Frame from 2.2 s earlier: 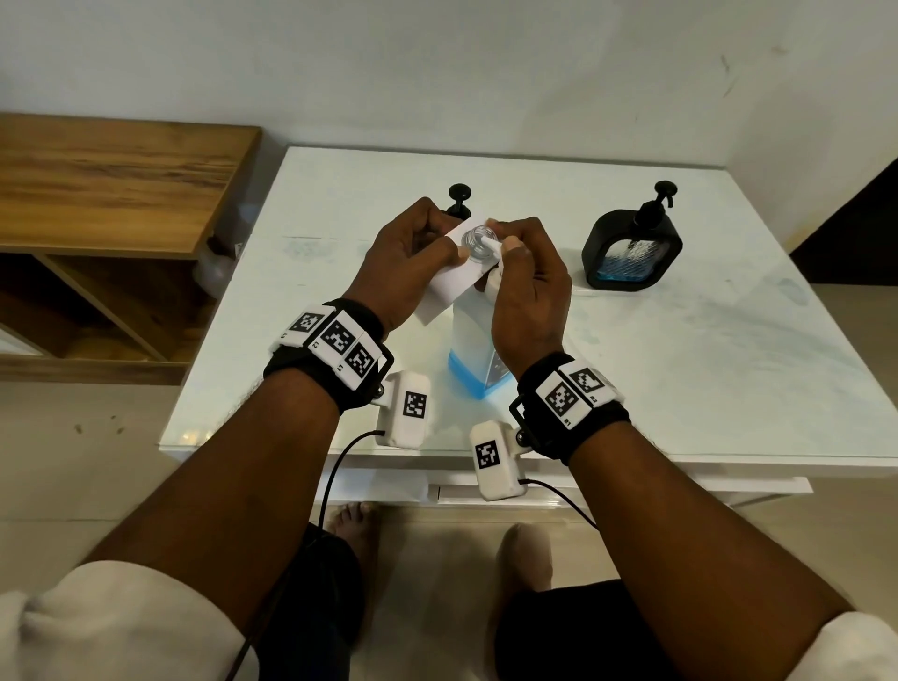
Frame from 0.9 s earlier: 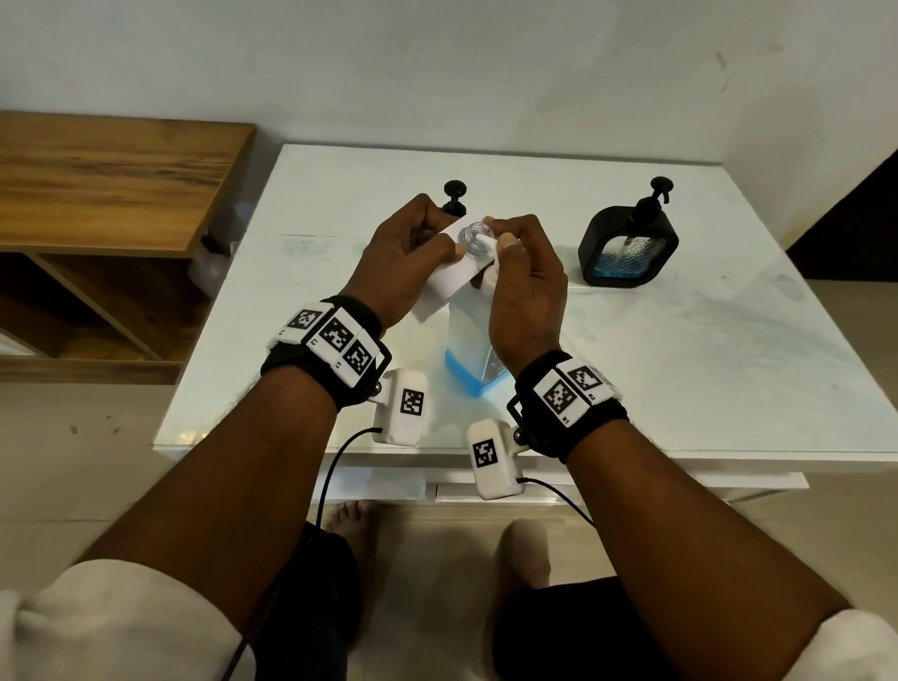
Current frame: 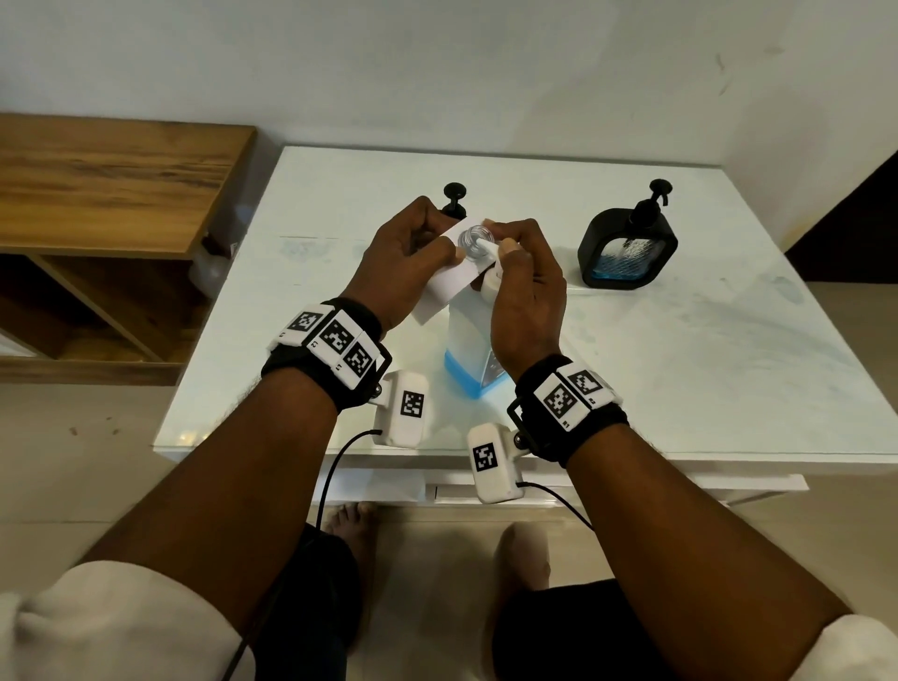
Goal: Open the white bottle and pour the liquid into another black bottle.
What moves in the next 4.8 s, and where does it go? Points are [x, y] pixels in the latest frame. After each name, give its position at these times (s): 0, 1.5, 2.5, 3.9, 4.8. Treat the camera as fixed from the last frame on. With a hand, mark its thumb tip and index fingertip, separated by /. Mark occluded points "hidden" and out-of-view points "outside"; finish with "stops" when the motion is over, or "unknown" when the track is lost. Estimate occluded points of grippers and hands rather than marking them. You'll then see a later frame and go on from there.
white square dispenser bottle: [448, 275] [447, 274] [446, 274] [447, 274] [454, 254]
left hand: [457, 249]/[449, 243] [461, 248]/[456, 241] [458, 254]/[451, 246] [457, 248]/[447, 244] [473, 263]/[465, 227]
right hand: [514, 244]/[489, 246] [514, 241]/[487, 244] [512, 246]/[483, 245] [513, 243]/[482, 215] [517, 233]/[490, 208]

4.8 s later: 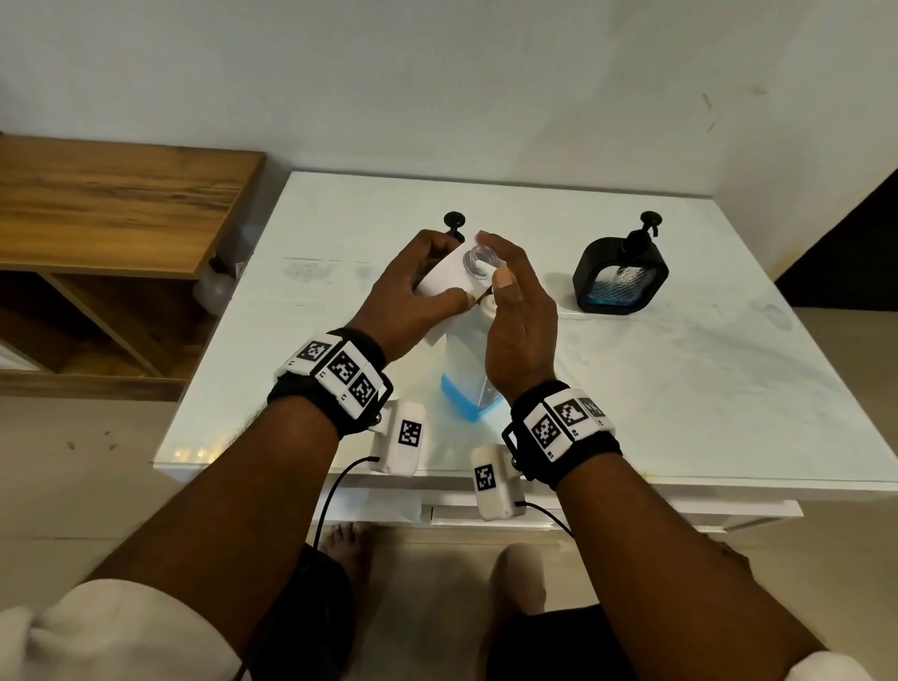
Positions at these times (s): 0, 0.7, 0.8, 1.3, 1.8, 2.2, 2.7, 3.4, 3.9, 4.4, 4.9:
white square dispenser bottle: [452, 282] [439, 284] [436, 285] [442, 307] [456, 325] [463, 332] [481, 336] [487, 338] stops
large translucent pump bottle of blue liquid: [469, 362] [470, 359] [471, 358] [484, 351] [523, 328] [601, 294] [685, 292] [673, 311] stops
left hand: [470, 290]/[462, 256] [460, 291]/[446, 253] [448, 291]/[438, 257] [443, 310]/[434, 275] [448, 334]/[442, 298] [452, 342]/[446, 299] [474, 345]/[467, 301] [484, 344]/[473, 300] stops
right hand: [512, 265]/[487, 239] [462, 290]/[482, 251] [451, 312]/[488, 256] [469, 368]/[512, 329] [509, 336]/[550, 300] [582, 294]/[632, 266] [663, 274]/[710, 280] [644, 300]/[709, 294] [554, 299]/[565, 294] [530, 318]/[537, 314] [529, 338]/[553, 326]

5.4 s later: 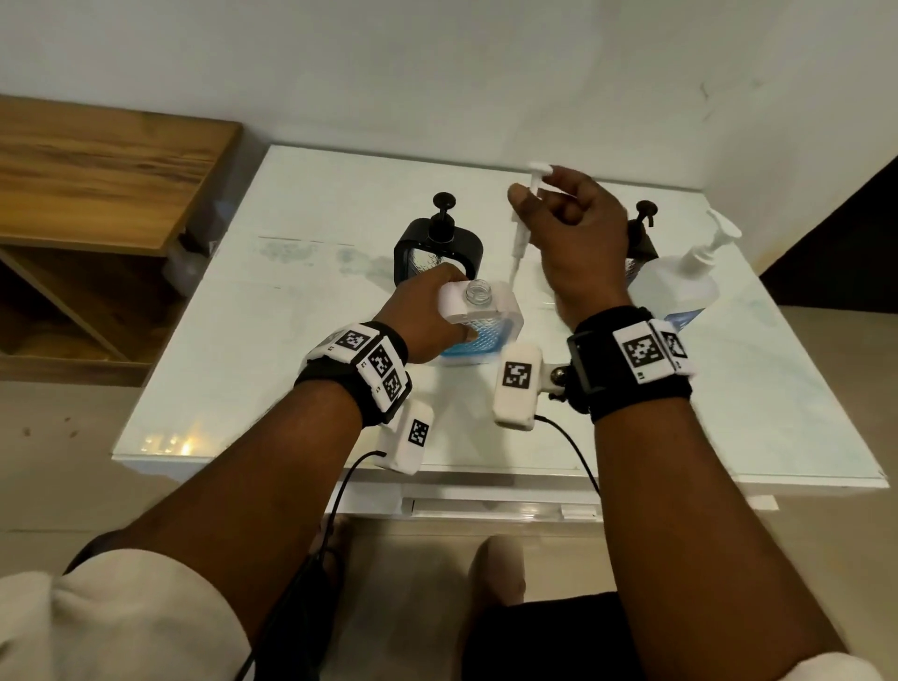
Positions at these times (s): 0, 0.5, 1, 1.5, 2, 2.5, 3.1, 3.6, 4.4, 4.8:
white pump head with tube: [528, 215] [512, 190] [508, 209] [479, 273] [481, 274] [485, 275] stops
right hand: [517, 190]/[542, 177] [507, 172]/[535, 146] [498, 200]/[530, 173] [464, 288]/[480, 252] [476, 294]/[475, 270] [471, 291]/[482, 273] [468, 288]/[497, 290] [470, 291]/[500, 293] [475, 285]/[487, 281] [475, 285]/[486, 281]

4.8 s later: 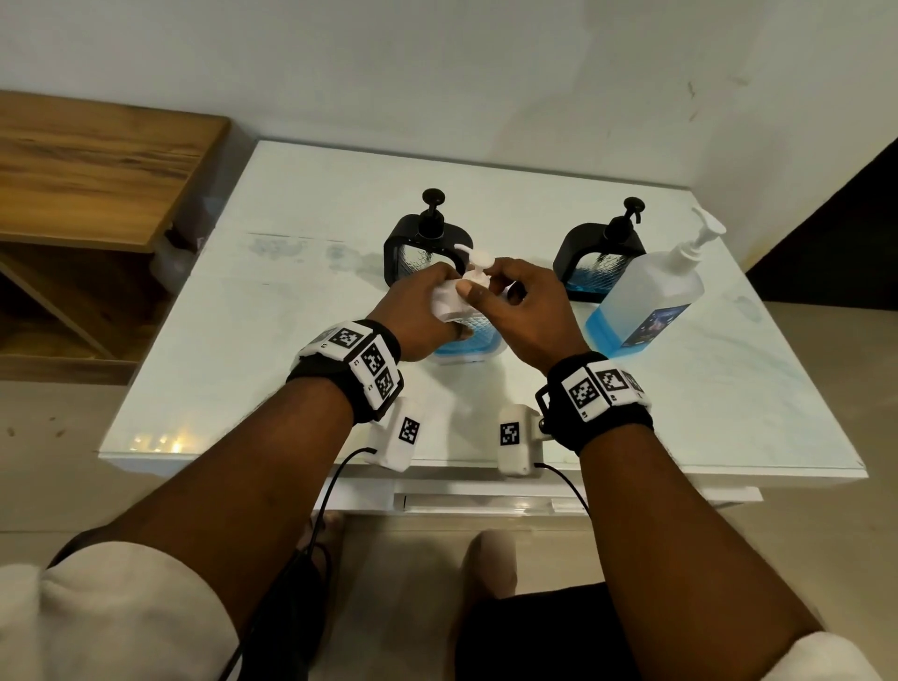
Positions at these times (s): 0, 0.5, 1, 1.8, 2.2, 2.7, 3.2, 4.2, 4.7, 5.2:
right hand: [464, 281]/[475, 276] [463, 278]/[483, 284] [458, 279]/[490, 288] [462, 286]/[477, 281] [460, 291]/[479, 280] [459, 289]/[478, 286] [456, 286]/[477, 284] [470, 298]/[486, 250] [476, 267]/[458, 256] [494, 274]/[454, 259]

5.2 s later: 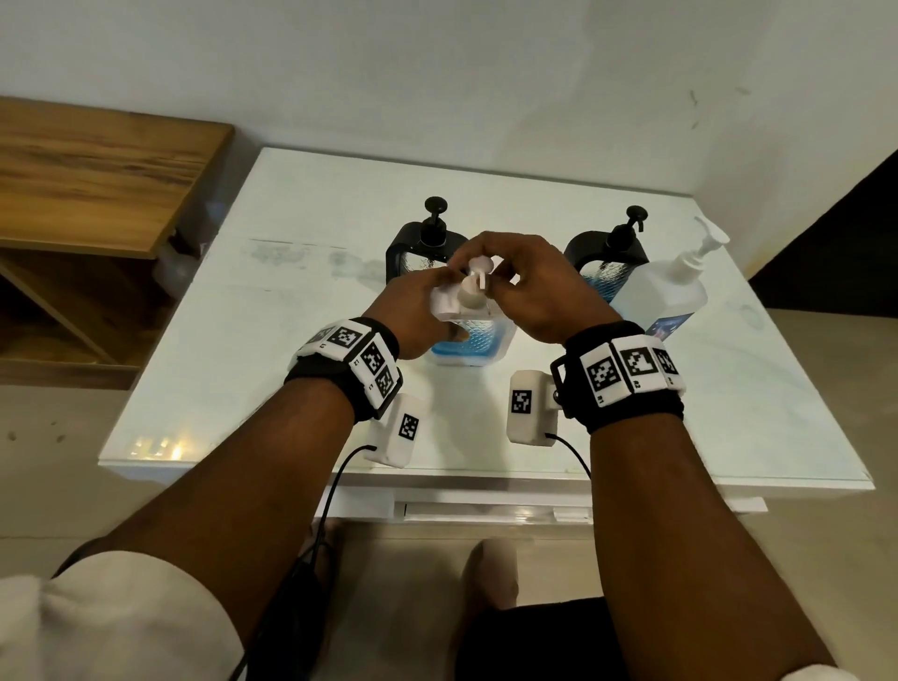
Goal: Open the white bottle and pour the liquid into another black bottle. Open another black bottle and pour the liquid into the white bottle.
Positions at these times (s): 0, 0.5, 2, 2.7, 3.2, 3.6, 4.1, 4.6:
white square dispenser bottle: [471, 327] [475, 323] [513, 261] [518, 248] stops
white pump head with tube: [476, 281] [477, 281] [533, 222] stops
black square dispenser bottle: [425, 254] [425, 254] [425, 254] [425, 254] [430, 244] [427, 245] [428, 256] [450, 323]
left hand: [465, 334]/[461, 285] [469, 334]/[460, 285] [487, 333]/[467, 298] [483, 325]/[464, 292] [433, 279]/[409, 255] [432, 277]/[397, 247] [427, 286]/[395, 246] [431, 335]/[432, 300]
right hand: [496, 283]/[456, 268] [483, 327]/[486, 281] [554, 256]/[548, 232] [533, 281]/[549, 231] [459, 259]/[462, 193] [441, 253]/[454, 189] [442, 265]/[450, 221] [466, 329]/[476, 283]

